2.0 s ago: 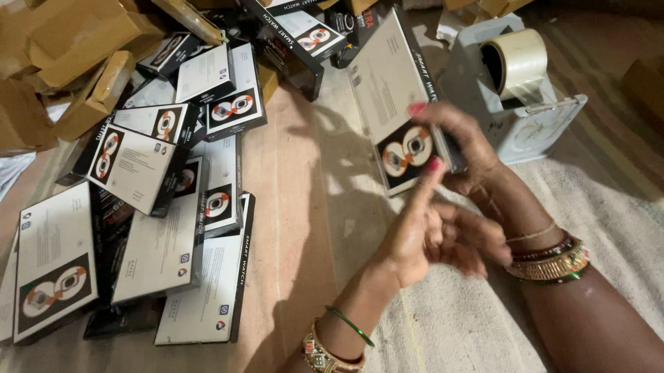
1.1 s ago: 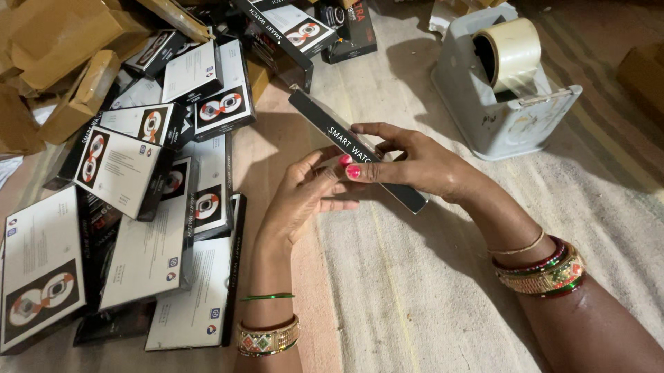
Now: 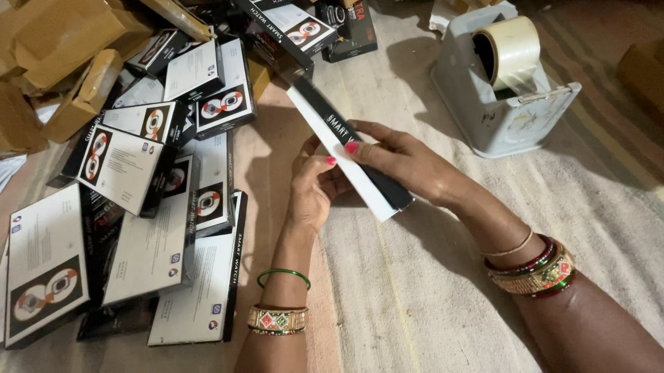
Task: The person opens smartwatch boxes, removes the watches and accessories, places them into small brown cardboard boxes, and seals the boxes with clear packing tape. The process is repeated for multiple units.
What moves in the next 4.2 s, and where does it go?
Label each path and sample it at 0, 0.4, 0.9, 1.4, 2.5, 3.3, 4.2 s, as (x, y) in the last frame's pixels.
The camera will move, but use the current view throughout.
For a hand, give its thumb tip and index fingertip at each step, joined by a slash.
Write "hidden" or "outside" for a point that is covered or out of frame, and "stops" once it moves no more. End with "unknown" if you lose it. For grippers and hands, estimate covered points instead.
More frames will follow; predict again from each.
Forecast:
black ULTRA smartwatch box lid: (351, 140) (353, 135) (413, 107) (415, 112) (416, 104) stops
white smartwatch box tray: (337, 155) (338, 169) (330, 143) (298, 109) (329, 158) (279, 150) (326, 162)
white charging cable: hidden (338, 164) (364, 161) (390, 157) (387, 110) (275, 160) (319, 168)
long orange watch strap: hidden hidden hidden (349, 135) (349, 135) (349, 135) (313, 127)
left hand: (325, 156)/(332, 131) (298, 142)/(343, 131) (361, 150)/(296, 132) (340, 152)/(283, 117) (287, 136)/(308, 130) (224, 135)/(250, 115) (275, 138)/(300, 127)
right hand: (354, 146)/(354, 125) (359, 145)/(368, 121) (376, 127)/(409, 73) (386, 124)/(410, 86) (391, 127)/(396, 105) (381, 148)/(381, 133) (364, 138)/(359, 129)

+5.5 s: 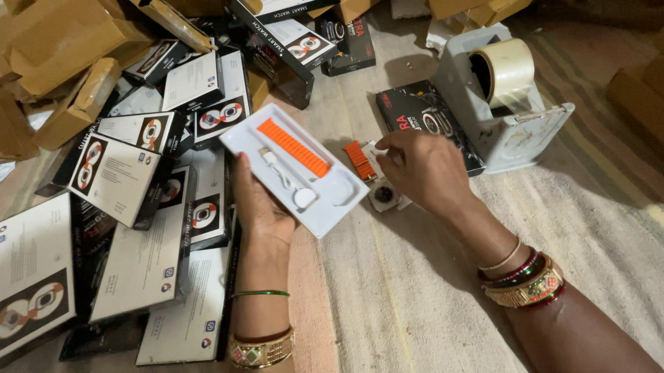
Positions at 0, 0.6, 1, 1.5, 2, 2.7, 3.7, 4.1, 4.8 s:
white smartwatch box tray: (295, 169) (303, 176) (328, 180) (316, 168) (302, 166) (346, 179) (334, 172) (328, 169) (304, 168)
white charging cable: (287, 178) (293, 183) (319, 186) (309, 176) (292, 174) (318, 171) (325, 178) (320, 179) (297, 179)
long orange watch strap: (294, 147) (303, 153) (327, 158) (312, 148) (291, 147) (354, 155) (327, 145) (326, 147) (302, 148)
orange watch strap with buckle: (359, 161) (358, 159) (353, 133) (321, 144) (306, 145) (338, 144) (334, 143) (322, 142) (301, 144)
smartwatch body: (384, 195) (384, 195) (384, 186) (383, 175) (383, 164) (454, 137) (379, 198) (375, 189) (351, 188)
white paper manual: (378, 164) (378, 164) (378, 164) (378, 164) (378, 164) (378, 164) (378, 164) (378, 164) (383, 147)
left hand: (242, 157)/(266, 144) (252, 155)/(274, 145) (280, 157)/(302, 148) (265, 153)/(287, 144) (249, 161)/(275, 149) (302, 152)/(317, 148) (287, 154)/(305, 150) (279, 155)/(297, 145) (255, 157)/(269, 145)
right hand: (378, 159)/(378, 146) (373, 176)/(373, 150) (367, 160)/(373, 142) (378, 151)/(380, 141) (366, 189)/(361, 161) (506, 77)/(428, 80) (375, 194)/(357, 176) (406, 157)/(433, 115) (395, 163)/(391, 148)

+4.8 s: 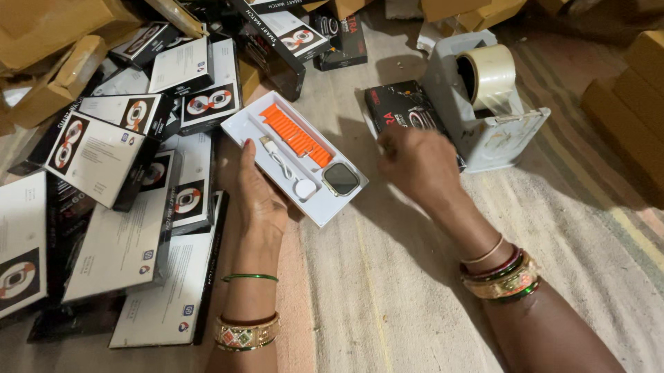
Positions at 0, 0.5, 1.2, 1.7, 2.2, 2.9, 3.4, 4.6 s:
black ULTRA smartwatch box lid: (412, 116) (412, 116) (392, 128) (325, 158) (319, 183) (405, 167) (419, 146) (570, 18)
white smartwatch box tray: (295, 157) (326, 166) (312, 162) (297, 174) hidden hidden hidden hidden
white charging cable: (287, 168) (314, 174) (301, 170) hidden hidden hidden hidden hidden
long orange watch strap: (295, 136) (350, 161) (336, 156) hidden hidden hidden hidden hidden
smartwatch body: (340, 179) (369, 189) (355, 184) hidden hidden hidden hidden hidden
white paper manual: (376, 131) (325, 144) (312, 142) hidden hidden hidden hidden hidden
small brown cardboard box: (249, 79) (249, 79) (249, 79) (249, 79) (249, 79) (249, 79) hidden (355, 179)
black and white smartwatch box: (266, 49) (266, 49) (266, 49) (266, 49) (266, 49) (266, 49) (270, 29) (248, 55)
left hand: (246, 143)/(261, 132) (278, 143)/(300, 137) (264, 143)/(284, 136) (275, 148)/(301, 145) (269, 139)/(282, 138) (313, 150)/(301, 141) (290, 24)/outside (467, 262)/(453, 242)
right hand: (384, 156)/(381, 141) (362, 149)/(368, 143) (375, 162)/(414, 102) (333, 207)/(342, 140) (341, 243)/(326, 156) (394, 155)/(405, 125) (387, 153)/(398, 128) (487, 73)/(517, 67)

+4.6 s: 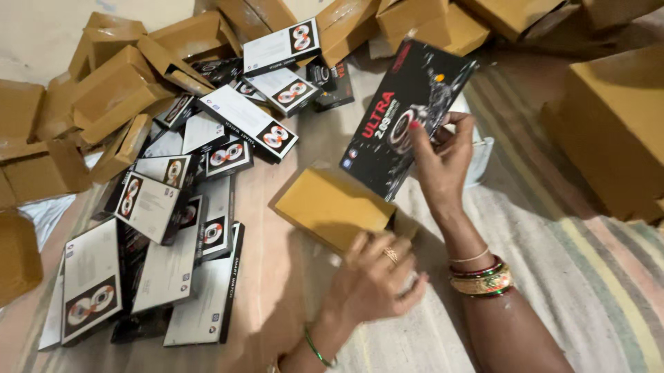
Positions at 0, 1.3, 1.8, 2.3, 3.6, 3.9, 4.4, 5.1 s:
black ULTRA smartwatch box lid: (407, 117) (385, 150) (389, 145) (387, 136) (391, 150) (375, 156) (355, 138) (333, 156)
small brown cardboard box: (334, 210) (291, 244) (290, 248) (289, 228) (290, 237) (296, 227) (311, 200) (314, 195)
left hand: (416, 274)/(404, 259) (349, 228)/(340, 211) (349, 268)/(341, 245) (353, 224)/(361, 214) (327, 172)/(318, 175) (345, 214)/(319, 166) (342, 212)/(299, 139) (346, 211)/(304, 143)
right hand: (416, 121)/(441, 113) (401, 151)/(433, 88) (405, 142)/(449, 91) (400, 142)/(452, 101) (396, 163)/(405, 153) (378, 165)/(384, 153) (364, 156)/(417, 98) (356, 172)/(359, 178)

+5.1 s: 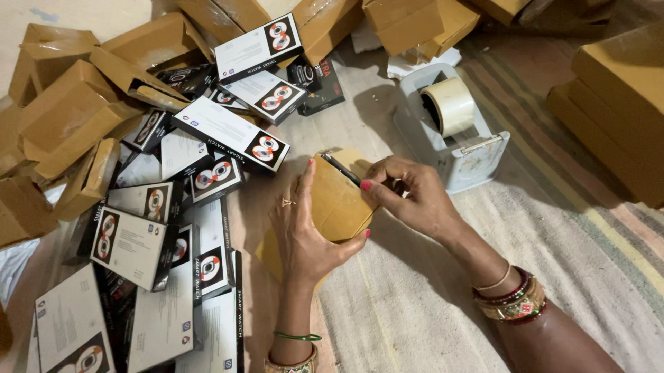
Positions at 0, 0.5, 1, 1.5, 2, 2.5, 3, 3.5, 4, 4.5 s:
black ULTRA smartwatch box lid: (342, 170) (321, 193) (334, 196) hidden hidden hidden hidden hidden hidden hidden
small brown cardboard box: (322, 212) (313, 216) (322, 217) (305, 228) (303, 230) (305, 228) (305, 227) (307, 226) (309, 226) (308, 234)
left hand: (364, 231)/(311, 160) (351, 220)/(277, 157) (367, 220)/(309, 162) (374, 216)/(300, 167) (373, 217)/(322, 165) (380, 220)/(328, 184) (375, 222)/(326, 188) (370, 219)/(326, 176) (362, 225)/(328, 195) (331, 221)/(313, 197)
right hand: (371, 186)/(374, 192) (355, 226)/(337, 202) (362, 204)/(369, 146) (359, 194)/(349, 180) (357, 193)/(353, 179) (357, 193)/(360, 189) (359, 192)/(361, 194) (355, 199)/(362, 197) (360, 198)/(364, 202) (347, 214)/(348, 204)

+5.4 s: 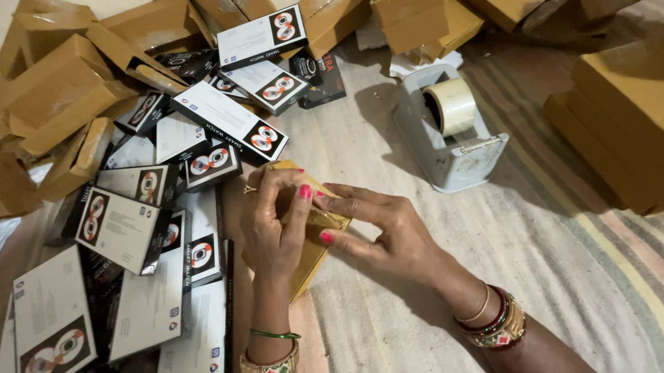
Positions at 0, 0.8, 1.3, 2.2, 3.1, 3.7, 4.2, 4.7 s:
small brown cardboard box: (301, 228) (298, 223) (290, 221) (311, 246) (298, 246) (301, 245) (318, 233) (317, 232)
strip of clear tape: hidden (460, 135) (466, 133) (429, 200) (345, 213) (340, 206) (363, 200) (363, 202)
left hand: (307, 188)/(298, 176) (317, 186)/(307, 177) (314, 179)/(297, 168) (369, 240)/(356, 199) (336, 229)/(330, 189) (344, 230)/(333, 190) (309, 234)/(279, 200) (295, 223)/(251, 221)
right hand: (332, 237)/(324, 200) (472, 132)/(469, 145) (485, 133)/(487, 143) (431, 190)/(430, 188) (358, 230)/(368, 222) (357, 217)/(352, 193) (372, 208)/(376, 181) (363, 215)/(365, 181)

